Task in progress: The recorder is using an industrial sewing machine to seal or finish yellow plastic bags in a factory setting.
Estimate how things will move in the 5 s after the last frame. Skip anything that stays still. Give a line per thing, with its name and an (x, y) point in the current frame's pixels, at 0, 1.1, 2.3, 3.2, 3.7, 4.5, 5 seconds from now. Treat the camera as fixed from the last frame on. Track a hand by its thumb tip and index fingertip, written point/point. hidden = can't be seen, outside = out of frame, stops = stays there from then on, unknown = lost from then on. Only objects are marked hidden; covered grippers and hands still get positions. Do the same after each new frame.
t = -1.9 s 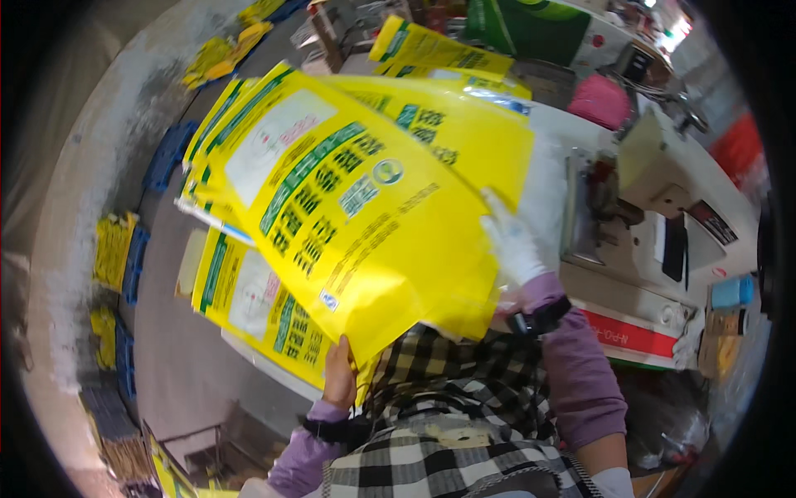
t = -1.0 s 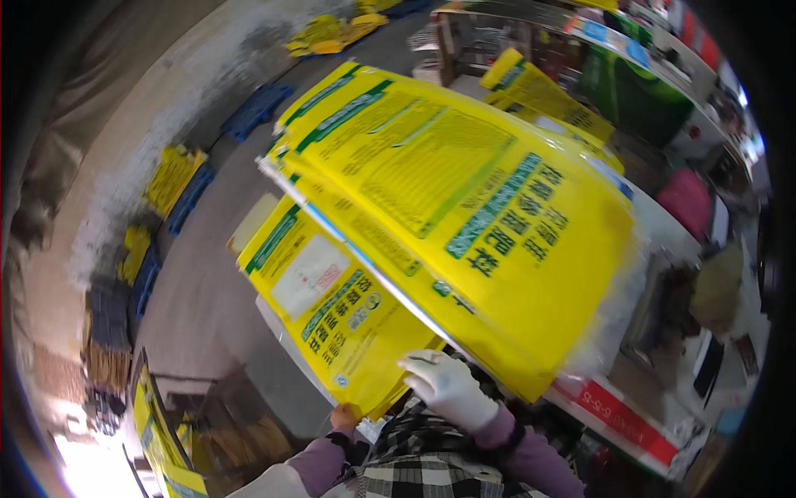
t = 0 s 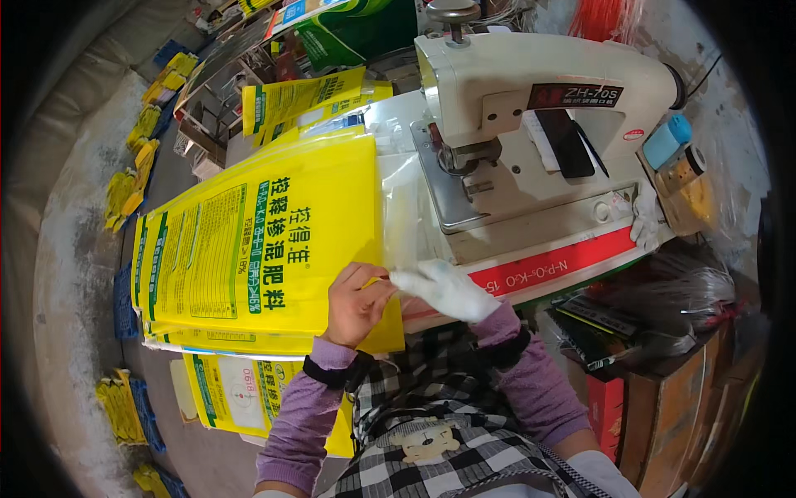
yellow printed plastic bag: (255, 247) (262, 253) (252, 281) (244, 311) (276, 259) (325, 262) (311, 209)
left hand: (392, 287)/(393, 284) (354, 292)/(356, 282) (311, 402)/(308, 402) (299, 428)/(297, 418) (266, 148)/(275, 133) (420, 167)/(429, 166) (414, 304)/(387, 326)
right hand: (405, 277)/(401, 276) (392, 300)/(402, 277) (371, 225)/(389, 195) (301, 264)/(292, 250) (395, 303)/(390, 301) (487, 317)/(484, 300) (390, 282)/(381, 271)

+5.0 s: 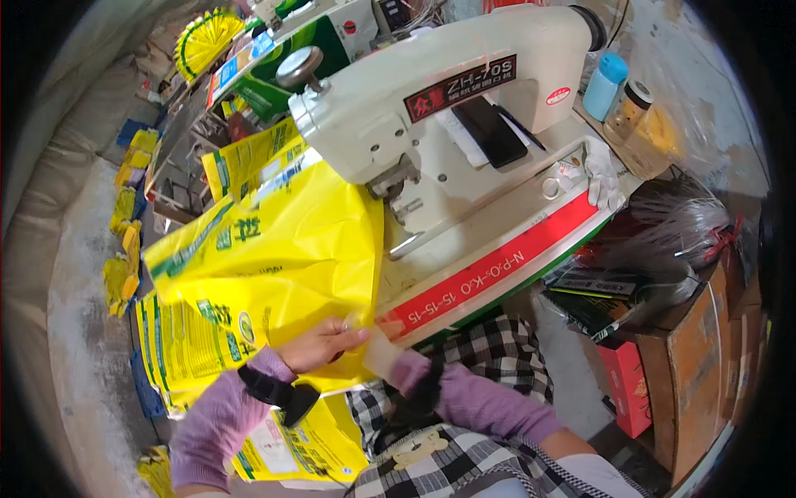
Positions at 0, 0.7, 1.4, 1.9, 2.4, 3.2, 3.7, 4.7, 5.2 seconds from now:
yellow printed plastic bag: (280, 268) (307, 261) (299, 256) (335, 283) (298, 261) (263, 307) (269, 280) (207, 354) (266, 473)
left hand: (365, 337)/(350, 361) (363, 368)/(353, 356) (368, 365)/(367, 338) (413, 373)/(415, 362) (178, 259)/(174, 246) (358, 238)/(354, 219) (357, 393)/(358, 360) (269, 421)/(273, 407) outside
right hand: (353, 319)/(344, 311) (378, 310)/(387, 274) (385, 270)/(386, 265) (383, 245)/(381, 249) (390, 288)/(402, 260) (392, 373)/(430, 377) (418, 337)/(427, 334) (274, 274)/(272, 255) (342, 409)/(325, 413)

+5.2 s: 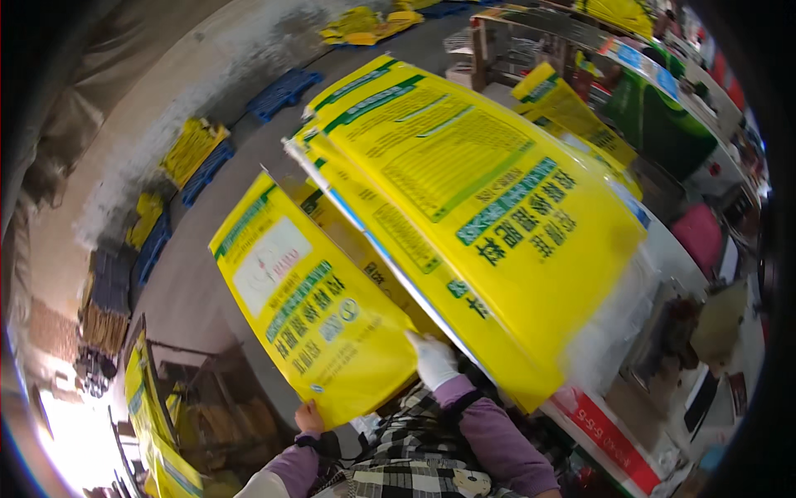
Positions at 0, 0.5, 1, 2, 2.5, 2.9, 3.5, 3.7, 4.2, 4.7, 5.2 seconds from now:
yellow printed plastic bag: (313, 305) (355, 304) (397, 349) stops
yellow printed plastic bag: (473, 193) (473, 193) (464, 183) (472, 183) (473, 187) (464, 208) (444, 216) (429, 216) (506, 241) (521, 265) (573, 225)
left hand: (310, 398)/(310, 403) (337, 353)/(322, 337) (573, 333)/(573, 332) (560, 318)/(568, 307) (557, 316)/(548, 326) (494, 348)/(482, 347) (419, 361)/(414, 361) (385, 357)/(389, 343) (633, 245)/(646, 255) (638, 292)/(645, 302) (605, 317)/(612, 298)
right hand: (425, 352)/(411, 333) (435, 373)/(439, 362) (600, 385)/(604, 372) (557, 337)/(567, 335) (550, 350)/(549, 334) (493, 355)/(495, 353) (594, 324)/(603, 313) (593, 312)/(597, 297) (589, 406)/(596, 392) (573, 443)/(596, 429) (618, 387)/(630, 374)

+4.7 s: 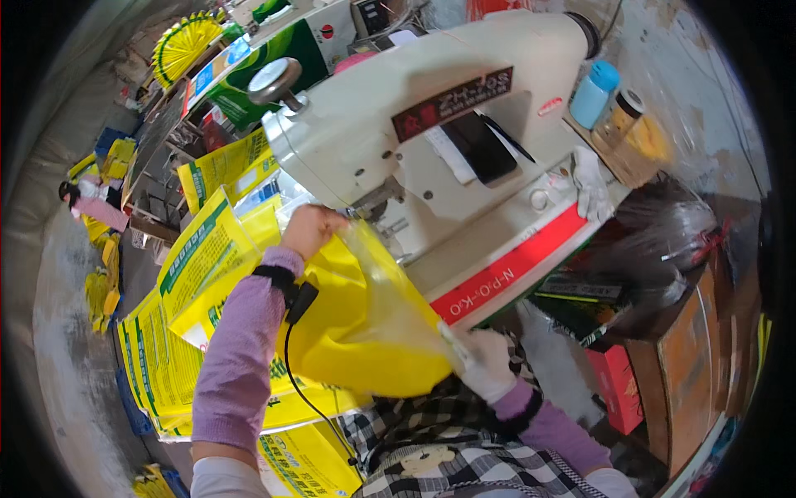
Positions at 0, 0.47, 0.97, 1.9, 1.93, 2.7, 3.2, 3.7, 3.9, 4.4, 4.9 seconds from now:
yellow printed plastic bag: (305, 305) (282, 254) (276, 308) (306, 262) (299, 264) (294, 273) (262, 312) (244, 282) (232, 279) (230, 352) (224, 447)
left hand: (329, 226)/(344, 218) (287, 319)/(277, 304) (374, 373)/(386, 357) (388, 364)/(373, 346) (383, 364)/(367, 346) (301, 321)/(308, 268) (175, 405)/(170, 389) (236, 370)/(237, 339) (228, 353)/(227, 324) (221, 434)/(216, 430) (319, 490)/(327, 489)
right hand: (448, 345)/(438, 321) (404, 284)/(394, 267) (395, 314)/(374, 309) (377, 270)/(380, 271) (381, 267)/(384, 271) (384, 289)/(378, 281) (375, 366)/(380, 349) (360, 345)/(364, 323) (313, 291)/(328, 270) (262, 364)/(251, 339) (290, 387)/(265, 385)

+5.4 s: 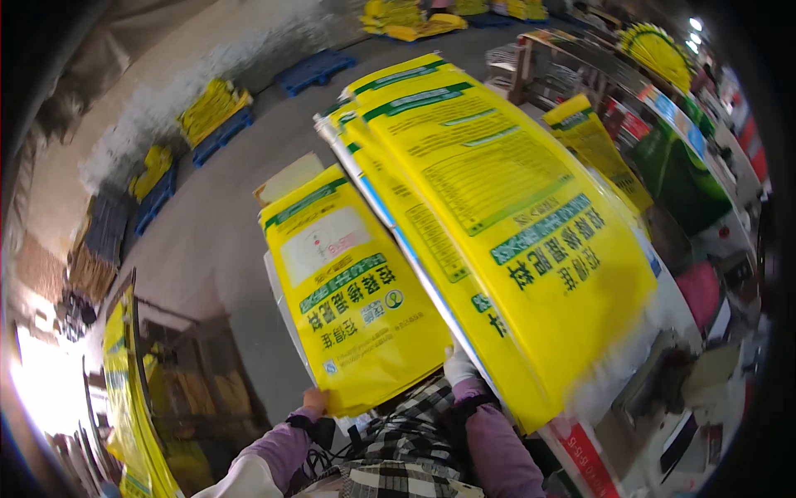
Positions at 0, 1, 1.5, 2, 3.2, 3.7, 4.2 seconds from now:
yellow printed plastic bag: (352, 293) (525, 443) stops
yellow printed plastic bag: (500, 205) (595, 256) (583, 250) (575, 252) (485, 248) (633, 357) (622, 367)
left hand: (329, 391)/(328, 387) (594, 356)/(591, 355) (578, 341)/(580, 331) (549, 355)/(539, 350) (383, 232)/(381, 222) (650, 343)/(652, 352) (646, 349)/(648, 351)
right hand: (448, 351)/(458, 333) (585, 378)/(584, 375) (576, 358)/(578, 354) (538, 388)/(539, 371) (527, 352)/(525, 336) (574, 464)/(588, 453) (574, 459)/(591, 449)

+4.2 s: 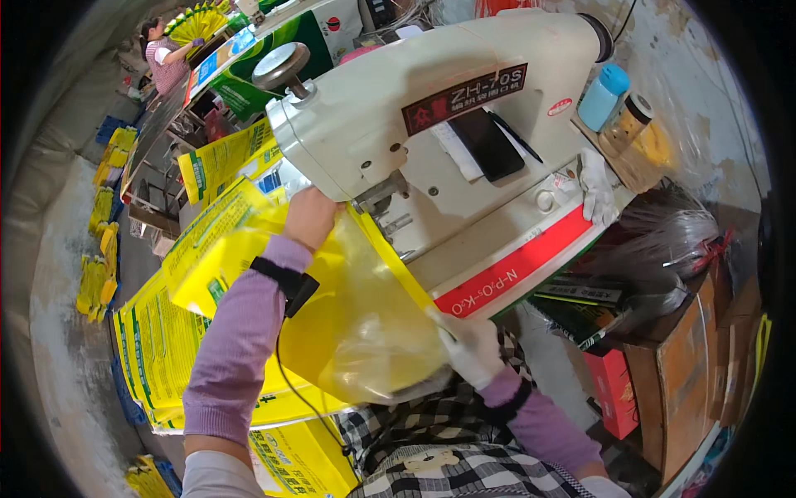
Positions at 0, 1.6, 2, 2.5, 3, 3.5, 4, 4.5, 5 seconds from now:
yellow printed plastic bag: (311, 299) (308, 239) (280, 268) (279, 267) (247, 284) (251, 327) (269, 314) (245, 239) (216, 336)
left hand: (340, 221)/(348, 215) (383, 370)/(359, 344) (384, 384)/(388, 375) (267, 313)/(287, 239) (108, 351)/(109, 334) (366, 252)/(364, 230) (398, 392)/(406, 356) (224, 342)/(224, 312) (181, 347)/(186, 333)
right hand: (444, 327)/(434, 309) (386, 268)/(383, 263) (403, 347)/(409, 291) (390, 282)/(390, 276) (357, 360)/(358, 347) (407, 393)/(424, 399) (427, 376)/(442, 371) (329, 312)/(341, 306) (282, 272)/(299, 228)

